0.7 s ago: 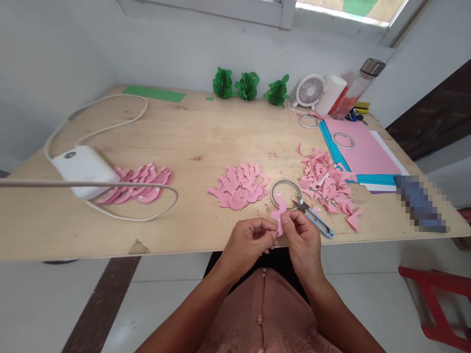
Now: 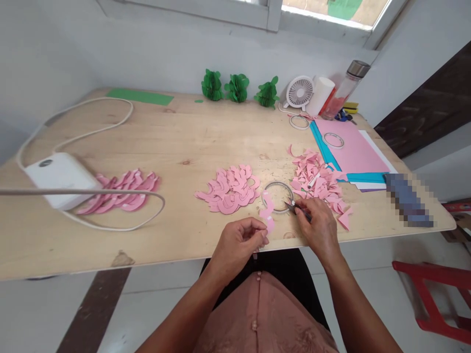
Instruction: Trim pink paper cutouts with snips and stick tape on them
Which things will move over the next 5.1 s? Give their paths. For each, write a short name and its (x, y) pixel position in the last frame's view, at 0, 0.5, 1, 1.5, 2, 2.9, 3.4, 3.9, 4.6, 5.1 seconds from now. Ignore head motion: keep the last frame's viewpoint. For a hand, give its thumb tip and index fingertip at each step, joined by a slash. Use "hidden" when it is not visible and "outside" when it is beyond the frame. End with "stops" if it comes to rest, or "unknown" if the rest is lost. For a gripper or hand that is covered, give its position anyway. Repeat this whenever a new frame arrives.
right hand: (298, 209)/(295, 207) (296, 208)/(296, 208) (297, 207)/(295, 207) (297, 206)/(294, 209) (297, 206)/(293, 205) (300, 201)/(298, 204) (299, 202)/(294, 203) (300, 202)/(297, 206) (299, 200)/(298, 206) (305, 202)/(304, 206)

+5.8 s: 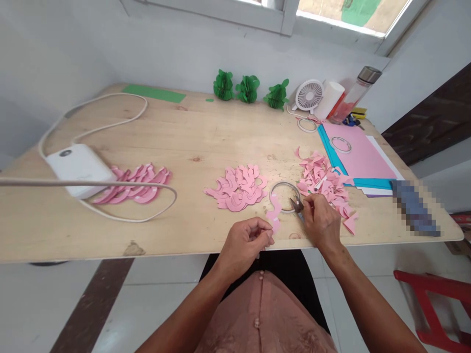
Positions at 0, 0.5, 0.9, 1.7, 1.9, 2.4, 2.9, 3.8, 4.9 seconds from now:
pink paper cutout: (274, 212) (270, 207) (274, 212) (276, 203) stops
left hand: (274, 233)/(273, 235) (274, 225)/(273, 224) (281, 230)/(280, 231) (275, 223)/(277, 222) (275, 223)/(276, 220) stops
right hand: (307, 202)/(305, 204) (287, 227)/(289, 231) (280, 224)/(281, 228) (280, 221)/(280, 221) (278, 222)/(277, 223) stops

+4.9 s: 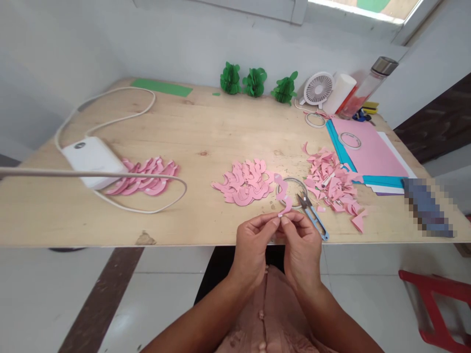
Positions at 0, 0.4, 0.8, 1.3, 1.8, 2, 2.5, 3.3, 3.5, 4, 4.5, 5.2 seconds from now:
pink paper cutout: (284, 197) (283, 196) (278, 201) (285, 199) (284, 202) (290, 202) (279, 214) (277, 221) (279, 221) (280, 225) stops
left hand: (283, 220)/(285, 213) (283, 219)/(285, 215) (281, 218)/(284, 213) (284, 221)/(286, 216) (284, 222)/(285, 223) (281, 217)/(277, 209) (283, 206)/(271, 188) (280, 214)/(271, 193) (283, 217)/(273, 192) (288, 210)/(280, 198) (288, 215)/(281, 207) (288, 216)/(282, 208)
right hand: (284, 218)/(285, 218) (282, 218)/(284, 218) (286, 217)/(287, 214) (284, 217)/(285, 214) (294, 213)/(291, 216) (295, 214)/(293, 217) (285, 226)/(285, 230) (290, 234)/(286, 239) (294, 231)/(291, 235) (299, 232)/(294, 238) (314, 204)/(309, 199) (313, 202)/(306, 203)

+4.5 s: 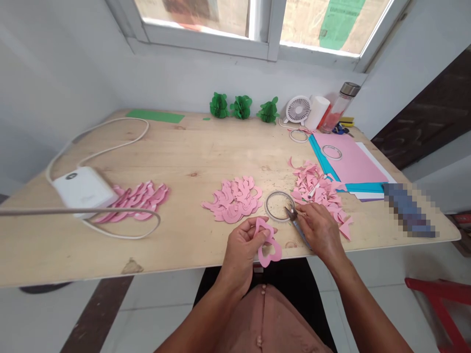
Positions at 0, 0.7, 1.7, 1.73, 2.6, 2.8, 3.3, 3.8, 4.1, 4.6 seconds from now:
left hand: (273, 229)/(267, 221) (273, 230)/(269, 221) (272, 229)/(268, 221) (272, 229)/(268, 221) (273, 231)/(268, 224) (272, 230)/(268, 223) (273, 229)/(269, 223) (270, 227)/(266, 230) stops
right hand: (300, 215)/(295, 211) (299, 213)/(293, 215) (294, 206)/(295, 215) (294, 206)/(295, 215) (297, 211)/(297, 217) (298, 211)/(297, 217) (279, 227)/(277, 232) (269, 225)/(269, 229) stops

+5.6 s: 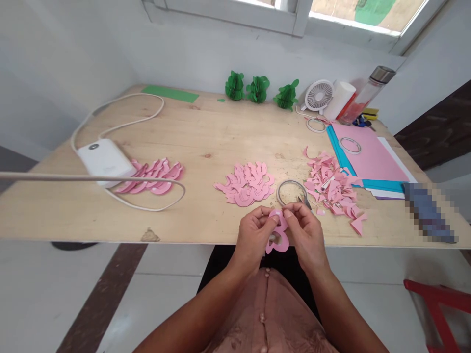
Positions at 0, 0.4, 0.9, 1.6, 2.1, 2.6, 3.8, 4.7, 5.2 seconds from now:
pink paper cutout: (278, 230) (277, 231) (280, 235) (282, 235) (282, 236) (284, 236) (277, 231) (277, 228) (267, 223)
blue thread snips: (305, 202) (305, 202) (305, 202) (305, 202) (305, 202) (305, 202) (312, 216) (327, 217) (313, 210)
left hand: (285, 216)/(279, 219) (284, 215)/(280, 219) (285, 217)/(282, 220) (287, 217)/(283, 220) (284, 215)/(282, 221) (283, 216)/(282, 222) (275, 209)/(269, 215) (272, 205)/(270, 212) (272, 202)/(267, 213)
right hand: (285, 212)/(283, 212) (280, 215)/(280, 215) (282, 213)/(282, 217) (283, 214)/(283, 217) (283, 214)/(284, 218) (285, 214)/(283, 219) (307, 220)/(308, 209) (330, 204)/(320, 200) (300, 210)/(298, 203)

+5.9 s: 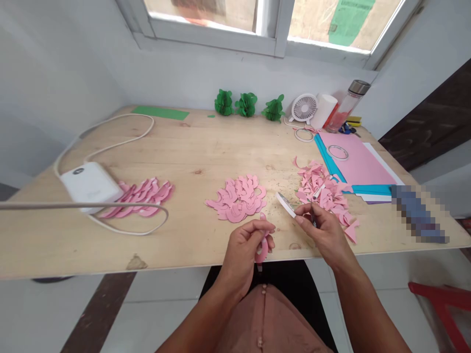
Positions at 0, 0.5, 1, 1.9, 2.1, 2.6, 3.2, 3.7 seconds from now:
pink paper cutout: (263, 242) (257, 242) (276, 234) (279, 230) (278, 235) (258, 216) (278, 241) (271, 246)
blue thread snips: (313, 217) (322, 228) (318, 231) (313, 234) (316, 233) (318, 240) (317, 232) (312, 224)
thin white tape roll: (288, 206) (290, 213) (289, 211) (285, 209) (292, 211) (285, 233) (292, 249) (275, 230)
left hand: (268, 227)/(272, 230) (263, 223)/(266, 218) (278, 240)/(285, 222) (283, 233)/(290, 225) (277, 231)/(284, 223) (260, 212)/(268, 207) (286, 249)/(284, 269) (282, 241)/(281, 256)
right hand: (296, 217)/(297, 216) (308, 219)/(308, 217) (310, 213)/(306, 212) (297, 224)/(294, 214) (297, 226)/(294, 213) (298, 245)/(290, 247) (300, 243)/(291, 241) (291, 221)/(292, 223)

